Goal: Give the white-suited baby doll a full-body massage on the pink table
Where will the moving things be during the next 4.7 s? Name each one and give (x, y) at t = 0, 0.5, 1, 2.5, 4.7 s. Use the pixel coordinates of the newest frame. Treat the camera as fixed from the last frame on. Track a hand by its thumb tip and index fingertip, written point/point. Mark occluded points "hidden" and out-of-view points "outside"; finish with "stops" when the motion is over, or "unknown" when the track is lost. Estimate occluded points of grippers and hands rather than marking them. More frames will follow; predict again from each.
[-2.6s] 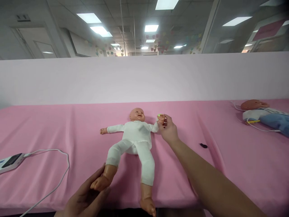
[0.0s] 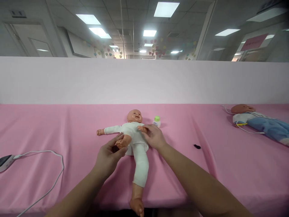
left hand: (126, 147)/(122, 135) (108, 193)/(104, 170) (113, 172)/(108, 155) (110, 193)/(111, 173) (113, 193)/(112, 169)
right hand: (144, 132)/(142, 127) (162, 126)/(165, 125) (158, 124)/(162, 117) unknown

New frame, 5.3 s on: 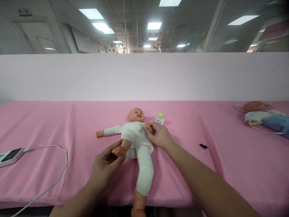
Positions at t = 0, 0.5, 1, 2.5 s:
left hand: (126, 154)/(121, 141) (108, 198)/(107, 180) unknown
right hand: (150, 131)/(149, 129) (165, 125)/(168, 125) (154, 126)/(156, 119) (164, 124)/(170, 118)

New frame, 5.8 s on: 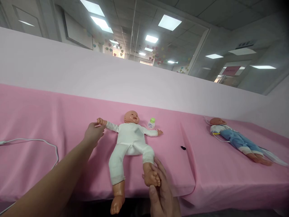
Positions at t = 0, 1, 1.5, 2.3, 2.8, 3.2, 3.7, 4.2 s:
left hand: (106, 125)/(100, 124) (129, 131)/(132, 128) (112, 123)/(111, 123) (127, 128)/(127, 122) (129, 132)/(130, 125) (119, 122)/(117, 126) (117, 122)/(115, 125) (130, 134)/(133, 125)
right hand: (151, 186)/(152, 166) (139, 140)/(142, 130) (151, 181)/(154, 166) (144, 171)/(144, 157) (139, 151)/(139, 140) (149, 176)/(151, 161) (145, 196)/(146, 181) (141, 155)/(141, 144)

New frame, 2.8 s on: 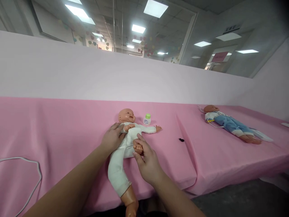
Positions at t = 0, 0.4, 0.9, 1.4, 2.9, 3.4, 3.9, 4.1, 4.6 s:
left hand: (124, 133)/(125, 125) (112, 124)/(110, 128) (109, 124)/(108, 127) (125, 135)/(128, 125) (123, 130)/(123, 125) (125, 133)/(125, 125) (98, 122)/(101, 124) (99, 121)/(102, 124) (125, 133)/(126, 126)
right hand: (136, 154)/(135, 141) (150, 181)/(150, 164) (148, 202)/(147, 187) (138, 158)/(137, 146) (145, 176)/(142, 159) (136, 154)/(135, 141) (150, 201)/(147, 183) (151, 203)/(147, 188) (141, 164)/(141, 146)

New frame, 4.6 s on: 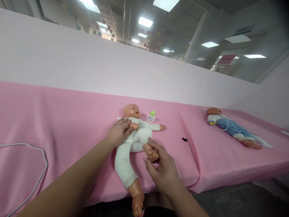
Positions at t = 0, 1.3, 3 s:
right hand: (148, 159)/(149, 141) (154, 191)/(151, 174) (156, 195)/(155, 179)

